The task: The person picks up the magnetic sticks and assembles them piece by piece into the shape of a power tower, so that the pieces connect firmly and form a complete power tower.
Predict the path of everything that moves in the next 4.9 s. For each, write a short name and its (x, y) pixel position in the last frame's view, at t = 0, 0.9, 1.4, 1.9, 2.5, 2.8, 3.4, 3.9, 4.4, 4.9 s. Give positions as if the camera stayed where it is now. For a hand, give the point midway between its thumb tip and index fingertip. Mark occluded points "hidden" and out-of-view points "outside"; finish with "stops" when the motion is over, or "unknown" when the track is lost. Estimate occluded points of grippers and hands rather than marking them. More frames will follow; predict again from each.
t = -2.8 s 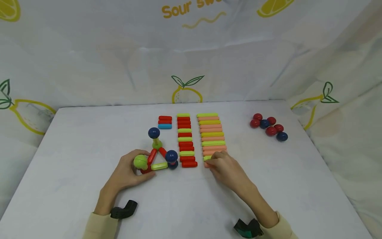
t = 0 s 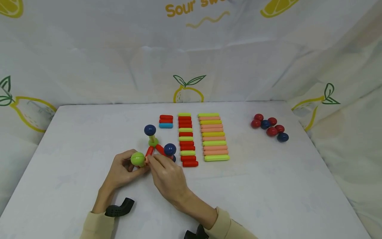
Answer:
magnetic stick and ball tower: (153, 150) (140, 149) (139, 147) (140, 149) (147, 154) stops
long peach magnetic stick: (147, 161) (132, 152) (129, 147) (130, 146) (139, 151) stops
long lime green magnetic stick: (217, 157) (217, 157) (213, 159) (211, 162) (170, 163) (153, 168) (149, 164) (147, 163) (154, 158) (150, 159)
left hand: (149, 166) (131, 148) (137, 153) (139, 155) (146, 160) (144, 163) (143, 171) (144, 171) (144, 171) (138, 167)
right hand: (151, 163) (212, 153) (219, 162) (216, 165) (175, 168) (159, 172) (155, 167) (153, 166) (159, 167) (166, 158)

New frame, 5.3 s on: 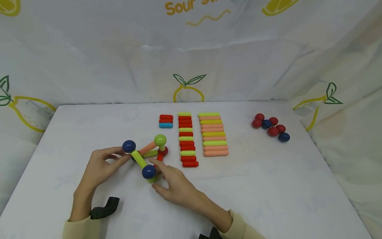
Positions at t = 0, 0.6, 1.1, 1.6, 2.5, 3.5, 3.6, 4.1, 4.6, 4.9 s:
long peach magnetic stick: (216, 153) (216, 153) (211, 154) (210, 156) (145, 180) (140, 170) (140, 170) (146, 167) (150, 166) (149, 167)
left hand: (133, 155) (145, 168) (140, 173) (139, 178) (139, 179) (139, 178) (139, 178) (140, 178) (145, 171) (146, 170)
right hand: (154, 174) (160, 189) (216, 156) (215, 157) (152, 183) (146, 173) (146, 172) (153, 173) (168, 168) (174, 161)

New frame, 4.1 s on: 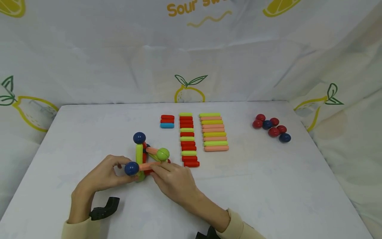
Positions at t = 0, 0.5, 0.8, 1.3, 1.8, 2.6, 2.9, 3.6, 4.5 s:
magnetic stick and ball tower: (147, 158) (147, 158) (149, 159) (154, 161) (154, 161) (154, 161) (151, 161) stops
long peach magnetic stick: (152, 151) (152, 151) (154, 152) (161, 155) (161, 155) (161, 155) hidden hidden hidden
long lime green magnetic stick: (139, 155) (139, 155) (141, 155) (148, 156) (148, 155) (148, 155) (146, 161) (149, 154) (146, 155)
long peach magnetic stick: (147, 167) (151, 166) (151, 167) (155, 170) (155, 170) (155, 170) (153, 170) hidden hidden
short blue magnetic stick: (167, 125) (167, 125) (167, 125) (164, 126) (164, 128) (166, 135) (153, 157) (150, 168) (141, 165)
left hand: (142, 178) (146, 171) (148, 170) (153, 171) (152, 170) (152, 170) (153, 170) (154, 170) (142, 167)
right hand: (154, 173) (169, 168) (175, 161) (168, 128) (167, 131) (165, 137) (153, 161) (151, 171) (152, 181)

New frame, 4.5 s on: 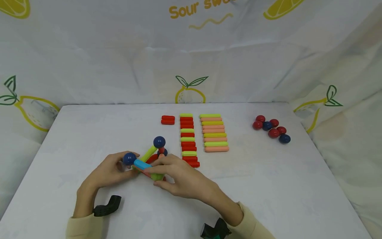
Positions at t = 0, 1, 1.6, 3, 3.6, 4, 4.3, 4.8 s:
long lime green magnetic stick: (147, 155) (157, 158) (157, 158) hidden hidden hidden hidden hidden
long peach magnetic stick: hidden (148, 165) (146, 165) hidden hidden hidden (146, 158) (150, 157)
short blue magnetic stick: (143, 165) (141, 161) (141, 160) (140, 159) (141, 159) (141, 159) (142, 153) (149, 151)
short red magnetic stick: (168, 122) (168, 122) (164, 126) (149, 159) (152, 170) (152, 170) (148, 166) (136, 162)
left hand: (143, 167) (152, 174) (152, 172) (154, 172) (154, 174) (154, 173) (148, 166) (139, 162)
right hand: (153, 181) (164, 130) (167, 127) (148, 166) (151, 175) (152, 174) (159, 174) (145, 187)

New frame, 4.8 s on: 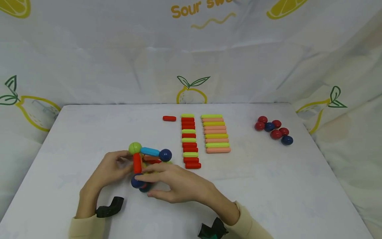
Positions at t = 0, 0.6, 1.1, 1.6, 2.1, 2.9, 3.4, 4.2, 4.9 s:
magnetic stick and ball tower: (147, 164) (150, 167) (150, 165) (150, 166) (149, 166) (143, 166) (150, 167) (154, 168) (158, 162)
long peach magnetic stick: hidden hidden hidden hidden hidden hidden hidden (152, 180) (160, 174)
long lime green magnetic stick: hidden (155, 174) (153, 173) (153, 173) (153, 173) (147, 177) (156, 175) (159, 164) (161, 155)
short red magnetic stick: (137, 163) (138, 163) (138, 162) (138, 161) (137, 161) (137, 161) (138, 163) (149, 175) (157, 168)
short red magnetic stick: (169, 119) (168, 119) (165, 125) (166, 129) (153, 154) (146, 173) (152, 170) (164, 164) (167, 154)
short red magnetic stick: (193, 166) (193, 166) (193, 166) (193, 166) (193, 166) (193, 166) (191, 167) (189, 169) (180, 135)
left hand: (140, 163) (152, 176) (148, 173) (149, 173) (149, 174) (150, 176) (150, 173) (152, 178) (160, 174)
right hand: (146, 189) (168, 120) (168, 124) (167, 130) (154, 158) (151, 177) (175, 159) (191, 172) (181, 139)

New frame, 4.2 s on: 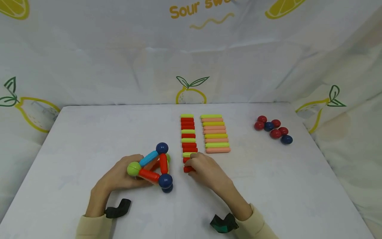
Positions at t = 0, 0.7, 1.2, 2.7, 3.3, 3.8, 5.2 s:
magnetic stick and ball tower: (154, 169) (158, 162) stops
long peach magnetic stick: (152, 181) (160, 174) (160, 173) (160, 173) (160, 173) (160, 173) (162, 170)
long lime green magnetic stick: (159, 164) (161, 155) (161, 154) (162, 155) (162, 156) (162, 156) (159, 154)
short red magnetic stick: (149, 175) (157, 168) (158, 167) (157, 167) (157, 167) (157, 167) (159, 165)
short red magnetic stick: (164, 164) (167, 154) (166, 153) (166, 153) (166, 153) (166, 152) (160, 149)
short red magnetic stick: (189, 169) (179, 135) (159, 129) (157, 133) (157, 133) (157, 133) (145, 136)
short red magnetic stick: (186, 160) (186, 160) (186, 160) (188, 163) (185, 149) (174, 156) (173, 149)
left hand: (152, 178) (160, 174) (159, 172) (160, 173) (160, 172) (160, 171) (155, 165)
right hand: (191, 172) (181, 139) (162, 131) (190, 166) (186, 153) (176, 160) (190, 162)

